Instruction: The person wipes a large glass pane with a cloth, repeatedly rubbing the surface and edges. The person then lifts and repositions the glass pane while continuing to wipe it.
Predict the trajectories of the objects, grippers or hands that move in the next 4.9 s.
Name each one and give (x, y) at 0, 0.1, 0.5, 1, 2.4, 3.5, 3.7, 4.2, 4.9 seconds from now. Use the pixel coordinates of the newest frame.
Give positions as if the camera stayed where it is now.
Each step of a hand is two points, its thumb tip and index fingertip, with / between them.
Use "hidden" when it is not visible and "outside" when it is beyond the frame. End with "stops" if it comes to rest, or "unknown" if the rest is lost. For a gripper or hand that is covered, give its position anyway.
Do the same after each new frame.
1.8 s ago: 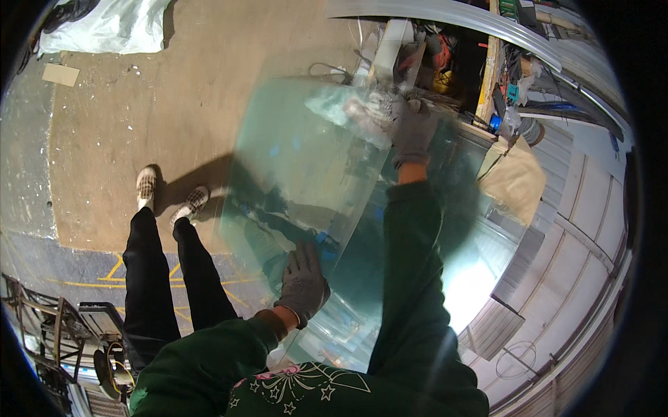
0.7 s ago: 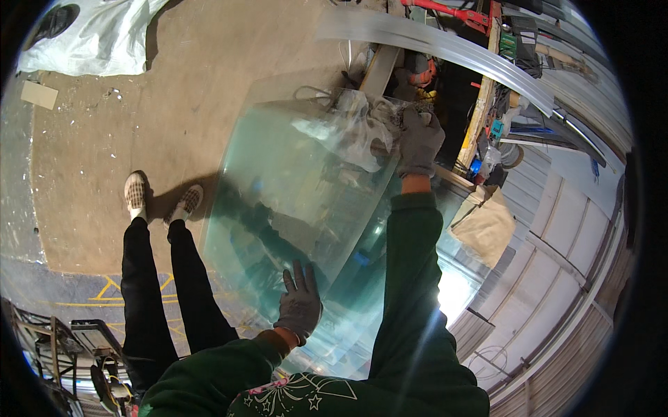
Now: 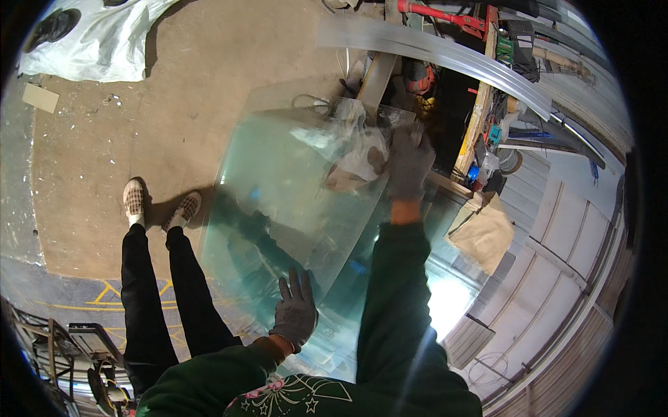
beige cloth bunched with steel wool: (374, 154) (384, 132) (386, 130) (382, 138) (365, 167) (345, 219) (370, 167) (378, 164) (347, 219)
right hand: (400, 127)/(403, 126) (402, 121)/(405, 122) (405, 120)/(406, 121) (406, 125)/(403, 125) (397, 138)/(399, 134) (372, 192)/(372, 192) (384, 167)/(382, 168) (374, 162)/(384, 159) (367, 199)/(368, 199)

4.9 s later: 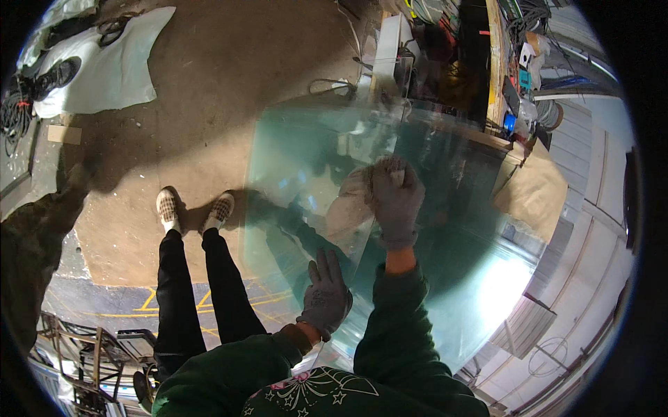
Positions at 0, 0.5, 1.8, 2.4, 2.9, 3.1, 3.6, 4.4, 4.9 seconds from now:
large clear glass pane: (313, 219) (316, 217) (310, 216) (304, 214) (296, 211) stops
beige cloth bunched with steel wool: (361, 190) (350, 204) (372, 175) (355, 188) (344, 184) (343, 189) (348, 201) (356, 215) (335, 205)
left hand: (347, 289)/(329, 252) (348, 291)/(331, 253) (341, 295)/(323, 256) (343, 291)/(316, 248) (356, 218)/(343, 201) (345, 219)/(342, 205) (317, 229)/(348, 197) (331, 224)/(343, 185) (326, 240)/(312, 194)
right hand: (380, 163)/(383, 163) (377, 187)/(379, 183) (408, 189)/(403, 174) (380, 204)/(378, 189) (379, 216)/(362, 200) (378, 210)/(358, 205) (383, 206)/(369, 204) (417, 231)/(375, 209) (343, 218)/(356, 195)

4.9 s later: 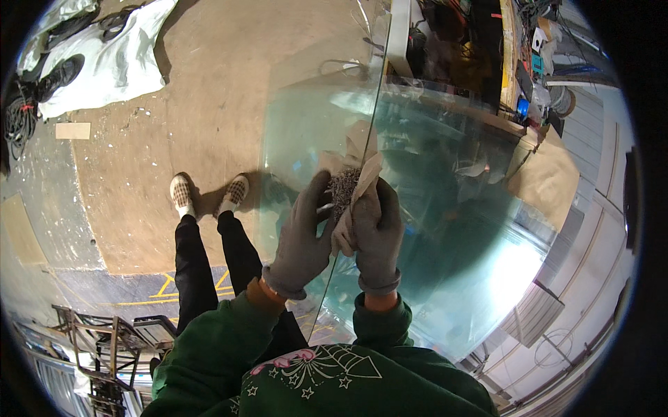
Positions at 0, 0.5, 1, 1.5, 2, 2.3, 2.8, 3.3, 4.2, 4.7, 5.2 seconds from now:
large clear glass pane: (311, 190) (313, 197) (314, 194) (318, 191) stops
beige cloth bunched with steel wool: (353, 188) (353, 182) (351, 180) (383, 127) (388, 101) (388, 93) (403, 66) (438, 62) (440, 61) (406, 70) (402, 37)
left hand: (344, 222)/(330, 177) (340, 267)/(324, 228) (340, 269)/(327, 229) (346, 262)/(337, 227) (350, 262)/(340, 226) (349, 266)/(338, 227) (351, 264)/(338, 226) (347, 269)/(333, 227) (352, 264)/(340, 225) (353, 262)/(342, 226) (347, 263)/(336, 227)
right hand: (361, 201)/(372, 178) (350, 189)/(371, 181) (354, 190)/(373, 188) (388, 114)/(405, 129) (396, 84)/(409, 103) (397, 67)/(413, 80) (407, 47)/(420, 52) (455, 42)/(452, 54) (452, 40)/(463, 58) (407, 50)/(422, 61) (422, 5)/(432, 18)

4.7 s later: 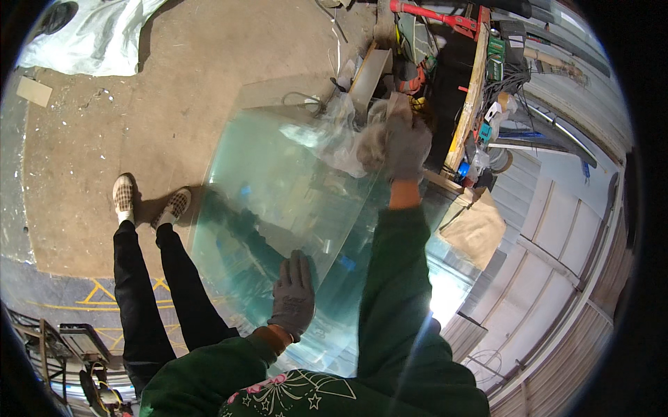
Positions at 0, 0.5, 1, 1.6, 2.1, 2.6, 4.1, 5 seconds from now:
large clear glass pane: (288, 219) (285, 220) (276, 221) (272, 220) (275, 222) (283, 224) (284, 240) (281, 254)
beige cloth bunched with steel wool: (384, 133) (385, 101) (359, 172) (372, 137) (406, 140) (355, 187) (367, 162) (304, 300)
left hand: (306, 289)/(300, 257) (301, 291)/(295, 258) (304, 288)/(300, 258) (304, 293)/(300, 263) (303, 292)/(300, 262) (305, 289)/(302, 261) (308, 287)/(305, 259) (292, 319)/(278, 293)
right hand: (393, 119)/(398, 128) (415, 80)/(416, 91) (370, 159)/(382, 156) (394, 128)/(396, 134) (437, 135)/(426, 134) (368, 166)/(377, 173) (382, 159)/(380, 160) (303, 304)/(308, 299)

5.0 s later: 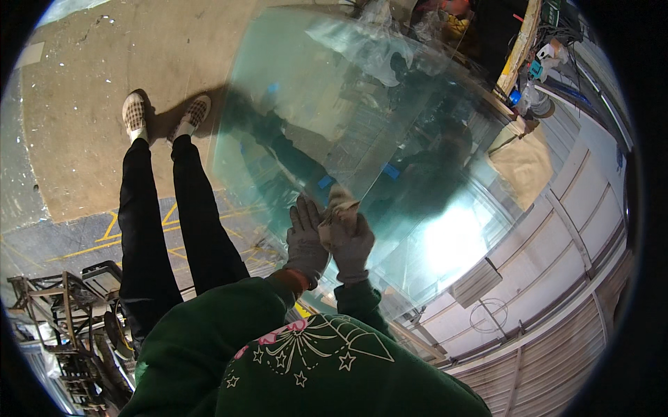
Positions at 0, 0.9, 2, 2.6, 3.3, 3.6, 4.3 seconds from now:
large clear glass pane: (313, 156) (330, 149) (326, 132) (335, 93) (337, 68) (333, 60) (336, 61)
beige cloth bunched with steel wool: (339, 211) (387, 126) (426, 58) (414, 54) (408, 6) (422, 23) (432, 26)
left hand: (322, 233)/(308, 202) (322, 237)/(309, 204) (318, 240)/(303, 205) (392, 128)/(368, 77) (378, 129)/(368, 90) (379, 132)/(371, 91) (381, 126)/(372, 89)
right hand: (338, 216)/(344, 210) (406, 114)/(404, 116) (441, 48)/(440, 58) (428, 47)/(430, 53) outside/(415, 12) (408, 2)/(422, 18) (437, 18)/(435, 23)

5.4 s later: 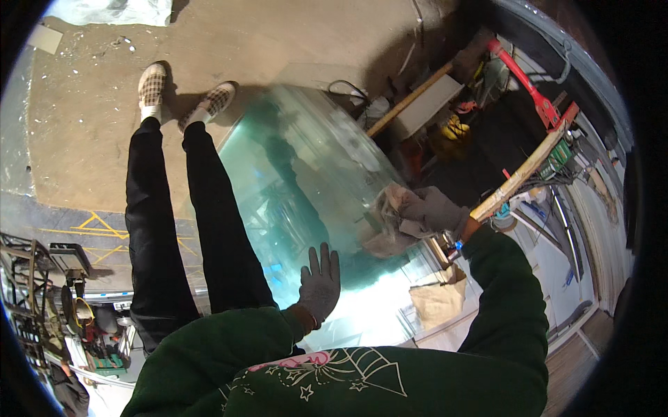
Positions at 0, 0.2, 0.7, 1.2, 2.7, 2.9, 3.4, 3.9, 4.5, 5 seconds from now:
large clear glass pane: (303, 214) (302, 212) (294, 205) (297, 209) (298, 207) (308, 218) (298, 224) (276, 242) (277, 212) (266, 198)
beige cloth bunched with steel wool: (395, 217) (387, 205) (315, 105) (255, 170) (403, 81) (432, 154) (292, 229) (295, 178) (295, 125) (292, 117)
left hand: (324, 279)/(329, 253) (326, 280)/(329, 254) (333, 293)/(336, 265) (336, 287)/(335, 260) (318, 282)/(322, 255) (314, 283)/(315, 251) (325, 288)/(313, 245) (301, 277)/(300, 243) (280, 270)/(257, 247) (271, 258)/(248, 237)
right hand: (399, 211)/(401, 209) (387, 194)/(392, 195) (315, 97)/(319, 100) (262, 170)/(249, 159) (410, 71)/(418, 67) (458, 156)/(453, 150) (292, 273)/(284, 255) (273, 212)/(280, 192) (283, 132)/(286, 124) (285, 122)/(286, 114)

